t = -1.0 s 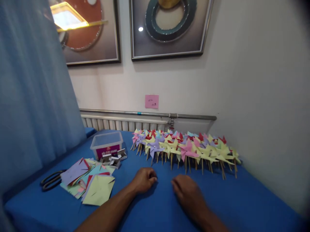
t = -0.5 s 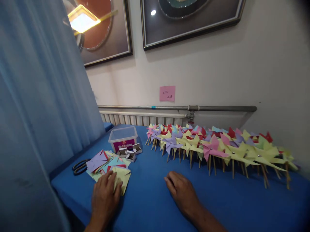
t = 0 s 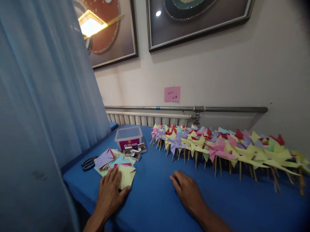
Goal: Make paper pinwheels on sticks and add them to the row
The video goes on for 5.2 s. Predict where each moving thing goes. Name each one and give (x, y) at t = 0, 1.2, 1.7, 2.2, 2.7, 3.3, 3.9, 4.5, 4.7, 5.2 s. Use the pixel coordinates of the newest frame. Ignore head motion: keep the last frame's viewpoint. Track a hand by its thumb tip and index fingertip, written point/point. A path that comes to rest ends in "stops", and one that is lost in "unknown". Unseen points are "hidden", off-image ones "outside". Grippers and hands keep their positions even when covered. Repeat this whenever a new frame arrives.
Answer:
pale yellow pinwheel paper: (124, 177) (186, 169) (179, 170) (182, 174) (183, 174) (180, 172) (179, 173) stops
left hand: (124, 183)/(122, 174) (178, 172)/(178, 160) (173, 162)/(170, 164) (171, 166)/(174, 170) (174, 168)/(177, 172) (177, 169)/(173, 172) (179, 169)/(173, 171) (177, 171)/(173, 171) stops
right hand: (170, 176)/(174, 184) (191, 164)/(184, 163) (182, 167)/(177, 164) (181, 167)/(178, 167) (181, 168)/(179, 167) (179, 169)/(179, 165) (179, 170)/(178, 166) (186, 163)/(180, 164) (182, 165)/(180, 166) (179, 167)/(181, 168)

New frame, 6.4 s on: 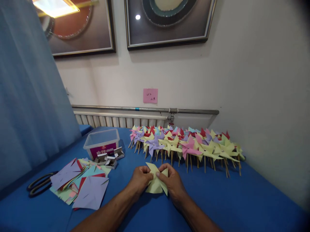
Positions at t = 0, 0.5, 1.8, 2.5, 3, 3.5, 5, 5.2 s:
pale yellow pinwheel paper: (156, 179) (156, 179) (157, 180) (152, 172) stops
left hand: (155, 176)/(151, 176) (154, 176)/(151, 176) (157, 176)/(152, 177) (151, 169)/(149, 170) (151, 171)/(150, 173) (149, 169)/(146, 170) (152, 172)/(149, 173) (153, 172)/(151, 173)
right hand: (156, 171)/(160, 171) (157, 171)/(159, 172) (160, 178)/(159, 167) (158, 172)/(154, 167) (155, 169)/(156, 173) (160, 172)/(157, 161) (159, 174)/(157, 177) (158, 172)/(158, 171)

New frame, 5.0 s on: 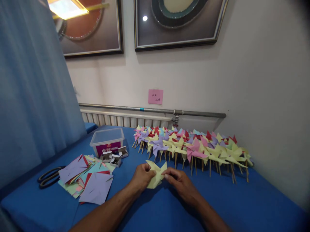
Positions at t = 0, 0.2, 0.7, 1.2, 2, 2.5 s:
pale yellow pinwheel paper: (157, 174) (157, 174) (157, 175) (158, 176) (150, 167) (154, 165)
left hand: (156, 172)/(153, 173) (158, 173)/(156, 173) (160, 174)/(157, 173) (162, 171)/(158, 174) (152, 164)/(148, 164) (157, 166)/(153, 168)
right hand: (164, 175)/(162, 178) (162, 172)/(162, 172) (161, 171)/(162, 167) (162, 170)/(163, 166) (159, 181)/(155, 169) (158, 173)/(157, 175)

